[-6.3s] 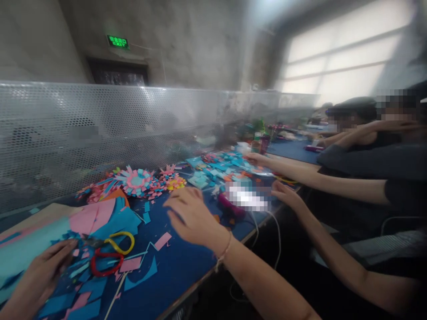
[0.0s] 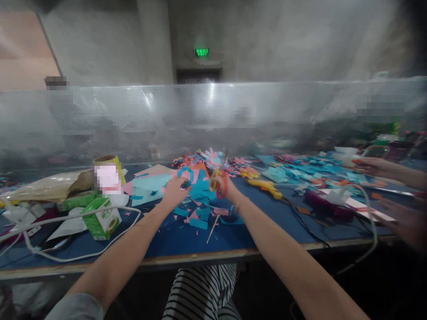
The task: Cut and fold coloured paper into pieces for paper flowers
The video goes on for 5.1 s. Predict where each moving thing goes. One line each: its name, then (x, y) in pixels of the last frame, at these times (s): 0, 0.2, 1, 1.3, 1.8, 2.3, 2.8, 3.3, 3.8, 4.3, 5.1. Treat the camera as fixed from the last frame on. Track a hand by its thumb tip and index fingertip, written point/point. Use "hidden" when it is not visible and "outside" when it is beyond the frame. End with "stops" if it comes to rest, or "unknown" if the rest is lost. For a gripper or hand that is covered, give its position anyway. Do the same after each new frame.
scissors with red and yellow handles: (215, 178) (213, 178) (206, 182) (201, 186) (201, 189) (202, 189) (202, 190) (205, 186) (204, 184) (201, 185) (200, 189)
left hand: (191, 187)/(190, 184) (190, 190)/(190, 185) (192, 186)/(192, 186) (185, 178)/(186, 181) (187, 179)/(187, 182) (189, 180)/(188, 184) (189, 179)/(187, 183) (190, 183)/(189, 185) (192, 189)/(192, 182) (191, 181)/(191, 185) (187, 181)/(188, 185)
right hand: (209, 177)/(214, 177) (202, 181)/(206, 180) (195, 188)/(202, 184) (195, 190)/(202, 191) (193, 192)/(202, 194) (193, 192)/(203, 195) (192, 192)/(206, 196) (196, 186)/(201, 189) (196, 188)/(200, 185) (193, 190)/(199, 188) (191, 192)/(201, 193)

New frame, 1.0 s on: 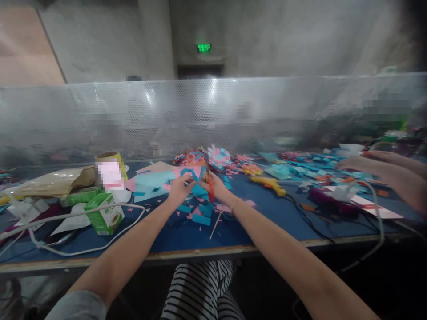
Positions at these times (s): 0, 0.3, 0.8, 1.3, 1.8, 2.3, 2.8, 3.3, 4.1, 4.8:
scissors with red and yellow handles: (208, 178) (204, 182) (204, 185) (205, 185) (205, 186) (208, 182) (207, 180) (203, 181) (203, 185) (204, 181)
left hand: (194, 182)/(195, 183) (188, 174)/(188, 177) (190, 175)/(189, 178) (191, 175)/(190, 180) (192, 175)/(190, 179) (192, 178)/(191, 181) (194, 185)/(194, 178) (193, 177)/(193, 181) stops
right hand: (197, 183)/(204, 180) (197, 186)/(204, 187) (196, 188)/(205, 190) (195, 188)/(205, 191) (195, 188)/(209, 192) (198, 182)/(204, 185) (198, 184)/(202, 181) (195, 186)/(201, 184) (194, 188)/(204, 189) (197, 184)/(206, 188)

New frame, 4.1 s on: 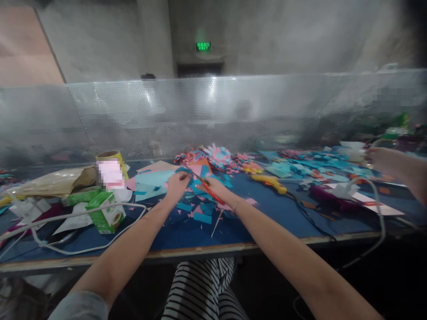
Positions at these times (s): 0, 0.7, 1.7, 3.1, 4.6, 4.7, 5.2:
scissors with red and yellow handles: (204, 183) (205, 180) (215, 174) (226, 177) (241, 184) stops
blue paper ring cutout: (184, 174) (185, 175) (194, 171) (199, 175) (218, 158) stops
left hand: (191, 175)/(191, 179) (192, 175)/(192, 179) (198, 180)/(201, 175) (193, 173)/(192, 176) (202, 175)/(204, 167) (201, 175)/(203, 167) (205, 176)/(200, 168)
right hand: (195, 187)/(205, 188) (197, 183)/(207, 187) (201, 177)/(207, 176) (206, 177)/(209, 177) (229, 162)/(229, 166) (229, 162)/(230, 166) (225, 165)/(226, 168)

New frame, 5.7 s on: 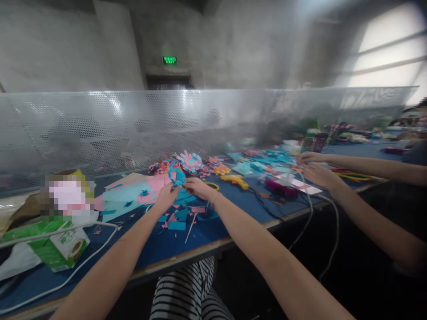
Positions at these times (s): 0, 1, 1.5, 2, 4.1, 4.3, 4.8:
blue paper ring cutout: (177, 177) (177, 178) (173, 182) (225, 154) hidden hidden hidden
blue paper sheet with a round hole: (181, 193) (181, 193) (181, 193) (181, 193) (180, 191) (178, 192) (172, 190)
left hand: (181, 187)/(181, 189) (183, 192)/(185, 183) (177, 193)/(177, 197) (145, 187)/(143, 182) (174, 201)/(175, 193) (171, 193)/(169, 190) (166, 186)/(161, 185)
right hand: (182, 185)/(186, 187) (183, 185)/(187, 186) (181, 189)/(186, 188) (214, 161)/(212, 161) (200, 184)/(203, 182) (197, 196)/(198, 191) (203, 195)/(204, 191)

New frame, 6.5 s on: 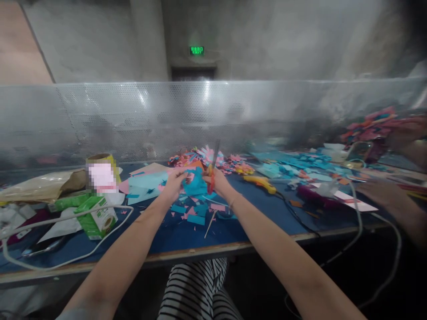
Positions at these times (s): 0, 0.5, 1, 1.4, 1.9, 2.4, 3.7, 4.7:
scissors with red and yellow handles: (211, 172) (211, 170) (219, 172) (212, 171) (214, 180) hidden (211, 183) (210, 182)
left hand: (190, 173)/(188, 174) (193, 174)/(188, 171) (184, 168)/(183, 168) (200, 181)/(196, 179) (186, 170)/(183, 174) stops
right hand: (202, 179)/(207, 174) (202, 177)/(208, 174) (208, 171)/(215, 170) (200, 177)/(207, 173) (204, 182)/(209, 180) unknown

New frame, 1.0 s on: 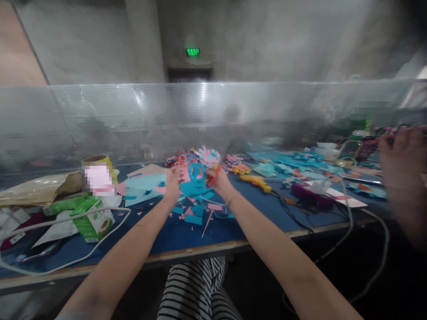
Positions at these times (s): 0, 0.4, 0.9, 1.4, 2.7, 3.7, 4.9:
scissors with red and yellow handles: (216, 172) (208, 171) (211, 180) hidden (208, 183) stops
left hand: (181, 168)/(180, 168) (197, 181)/(193, 179) (183, 170)/(180, 174) (183, 171)/(180, 175) (186, 171)/(183, 174) stops
right hand: (205, 171)/(212, 170) (197, 177)/(204, 173) (201, 182)/(206, 180) unknown

